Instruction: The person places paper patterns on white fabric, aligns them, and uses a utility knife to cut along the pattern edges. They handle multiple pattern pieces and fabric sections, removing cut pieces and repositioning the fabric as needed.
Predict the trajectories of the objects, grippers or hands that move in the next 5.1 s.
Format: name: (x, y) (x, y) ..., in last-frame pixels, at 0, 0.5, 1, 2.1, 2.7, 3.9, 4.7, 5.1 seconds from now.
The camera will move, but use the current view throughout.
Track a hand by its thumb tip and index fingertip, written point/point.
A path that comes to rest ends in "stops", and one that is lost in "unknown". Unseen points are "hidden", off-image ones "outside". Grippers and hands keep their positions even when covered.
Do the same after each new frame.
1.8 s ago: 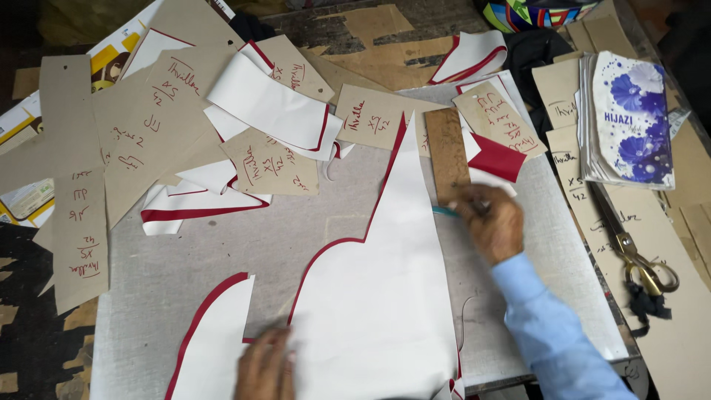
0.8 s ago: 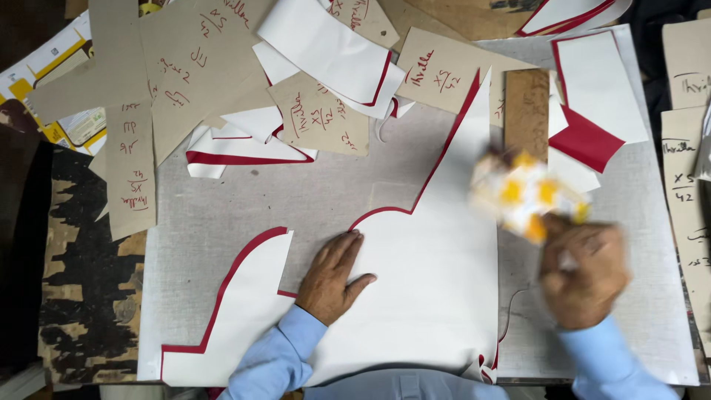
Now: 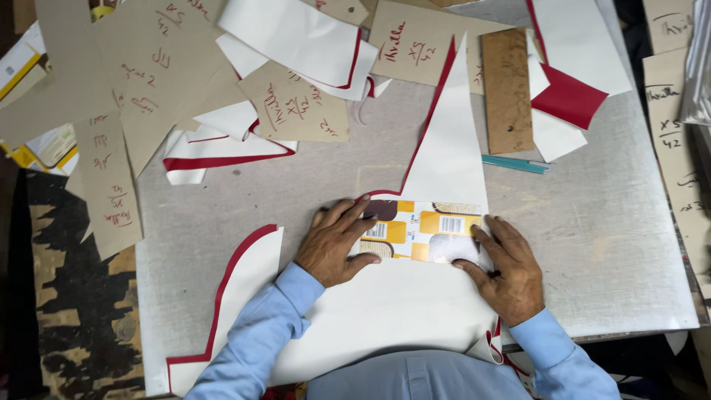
large white and red fabric sheet: (389, 306) (395, 295) (399, 304) (390, 298) (401, 285) (393, 293) stops
pattern card with yellow printed side: (420, 231) (424, 227) (420, 227) (426, 223) (430, 218) (428, 221) (429, 231) (425, 228)
left hand: (379, 265)/(373, 222) (350, 243)/(332, 228) (343, 227)/(338, 233) (379, 258)/(369, 203) (354, 215)/(348, 203) (354, 197)/(350, 194) (397, 262)/(383, 204) (394, 260)/(379, 206)
right hand: (460, 264)/(479, 229) (459, 257)/(479, 227) (456, 259)/(477, 226) (462, 254)/(478, 225) (461, 248)/(480, 217) (456, 253)/(478, 222) (466, 244)/(478, 226) (455, 101)/(469, 80)

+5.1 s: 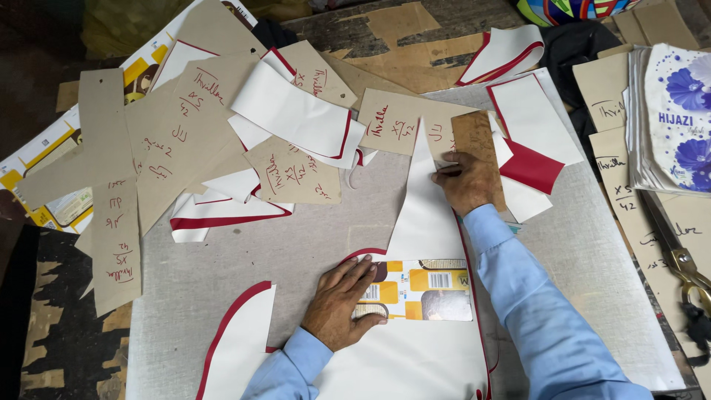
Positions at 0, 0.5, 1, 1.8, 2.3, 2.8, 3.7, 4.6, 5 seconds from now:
large white and red fabric sheet: (389, 356) (394, 353) (331, 380) stops
pattern card with yellow printed side: (413, 290) (417, 290) (419, 297) (415, 290) (418, 294) (410, 294) (398, 300) (400, 297) (410, 293)
teal utility knife: (512, 228) (512, 228) (512, 228) (512, 228) (512, 228) (474, 236) (328, 251) (377, 208) (447, 237)
left hand: (386, 323)/(371, 270) (388, 322)/(372, 270) (390, 325)/(378, 273) (387, 319)/(376, 268) (390, 319)/(381, 275) (392, 326)/(399, 293) (391, 327)/(378, 294) (393, 336)/(388, 302) (391, 335)/(386, 311)
right hand: (435, 180)/(446, 163) (424, 176)/(440, 167) (451, 195)/(457, 188) (461, 316)/(467, 294) (465, 319)/(469, 299) (477, 243)/(465, 228) (363, 298)/(342, 304) (368, 242)/(353, 241) (364, 271)/(355, 265)

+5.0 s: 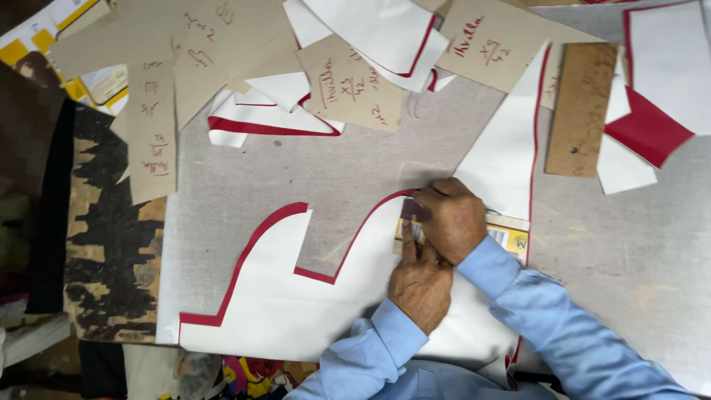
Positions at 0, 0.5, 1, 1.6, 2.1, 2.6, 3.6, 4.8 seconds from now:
large white and red fabric sheet: (350, 306) (350, 306) (350, 306) (350, 306) (350, 306) (350, 306) (350, 306) (451, 294)
pattern card with yellow printed side: (472, 237) (494, 243) (479, 232) (485, 232) (499, 218) (500, 218) (548, 244) hidden
teal utility knife: (553, 187) (658, 246) (480, 277) (566, 284) (595, 237) (623, 242) (702, 256) (702, 256)
rectangular white and red fabric piece: hidden hidden hidden hidden hidden hidden (609, 261) (655, 352)
left hand: (442, 274)/(441, 250) (465, 275)/(469, 242) (417, 219)/(476, 214) (457, 215)/(499, 218) (495, 256)/(509, 208) (496, 254)/(518, 201) (528, 248)/(537, 236) (414, 257)/(415, 258)
right hand: (426, 206)/(419, 197) (564, 237)/(554, 222) (453, 265)/(439, 252) (496, 275)/(479, 253) (552, 238)/(566, 218) (537, 246)/(543, 230) (612, 249)/(604, 225) (681, 374)/(675, 363)

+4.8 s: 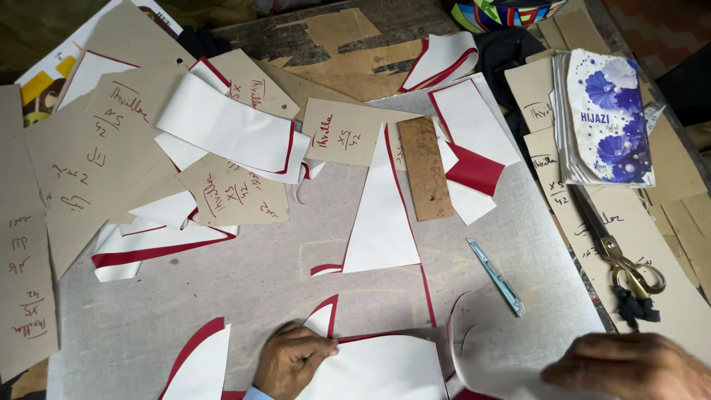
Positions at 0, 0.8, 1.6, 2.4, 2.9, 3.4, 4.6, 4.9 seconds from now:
large white and red fabric sheet: (367, 372) (341, 395) stops
brown cardboard strip template: (424, 169) (424, 169) (424, 169) (430, 167) (375, 268) (388, 279) (378, 281) (379, 278)
teal utility knife: (495, 278) (495, 278) (495, 278) (495, 278) (495, 278) (495, 278) (485, 247) (361, 270)
rectangular white and red fabric piece: (517, 364) (501, 134) stops
triangular white and red fabric piece: (381, 217) (378, 207) (395, 280) (378, 267) (355, 252) stops
left hand: (332, 345)/(334, 346) (369, 262)/(349, 244) (347, 291)/(355, 283) (338, 262)/(334, 242) (347, 308)/(319, 284) (344, 316)/(329, 291) (348, 325)/(358, 294) (349, 325)/(357, 299)
right hand: (565, 373)/(558, 365) (382, 215)/(405, 176) (414, 262)/(423, 228) (431, 211)/(450, 186) (421, 291)/(396, 263) (429, 300)/(437, 263) (492, 254)/(490, 247) (357, 281)/(337, 267)

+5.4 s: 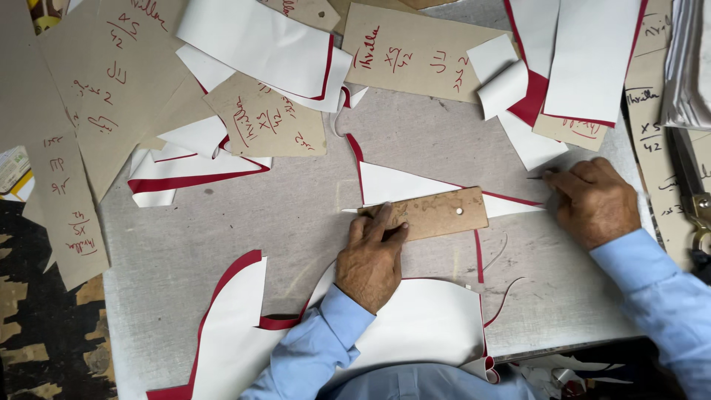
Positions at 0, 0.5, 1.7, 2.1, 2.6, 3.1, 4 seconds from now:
large white and red fabric sheet: (389, 328) (389, 328) (389, 328) (354, 330) (358, 344) (422, 387) outside
brown cardboard strip template: (424, 217) (431, 206) (466, 59) stops
teal utility knife: hidden hidden (486, 209) (544, 256) (533, 377) outside outside
triangular white and red fabric piece: (400, 187) (400, 187) (405, 181) (501, 220) hidden hidden hidden
red fabric offcut: hidden (523, 196) (465, 212) (490, 234) (623, 340) (623, 340) hidden
left hand: (397, 249)/(405, 227) (407, 231)/(419, 201) (403, 125)/(369, 64) (251, 362)/(209, 315) (250, 348)/(220, 331) (317, 361)/(316, 337) (300, 337)/(269, 318)
right hand: (547, 189)/(534, 171) (490, 215)/(491, 196) (467, 212)/(472, 202) (543, 270)/(530, 244) (491, 361)/(514, 358) outside/(691, 380) outside

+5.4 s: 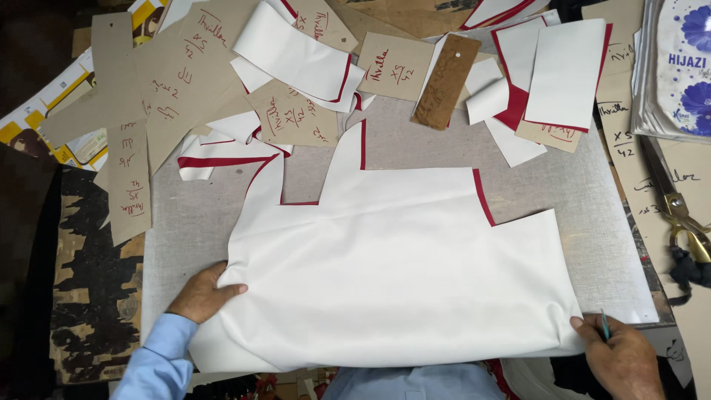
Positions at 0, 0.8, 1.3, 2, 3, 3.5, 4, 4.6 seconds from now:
large white and red fabric sheet: (389, 272) (372, 267) (368, 270) (372, 244) stops
pattern card with yellow printed side: (549, 136) (549, 136) (549, 136) (549, 136) (554, 121) (563, 122) (563, 121) (558, 134)
teal utility knife: (605, 328) (502, 243) (504, 236) (599, 139) (607, 106) (611, 92) (621, 95) (647, 69)
rectangular white and red fabric piece: (565, 74) (565, 74) (565, 74) (565, 74) (581, 50) (577, 47) (577, 50) (578, 61)
left hand: (246, 286)/(238, 267) (253, 257)/(231, 237) (249, 252)/(230, 245) (462, 236)/(449, 175) (462, 245)/(445, 183) stops
right hand: (575, 323)/(583, 334) (486, 239)/(500, 239) (489, 246)/(496, 245) (554, 140)/(593, 135) (556, 124)/(602, 122) (570, 110)/(605, 97) (583, 105)/(614, 95) (629, 79)/(630, 76)

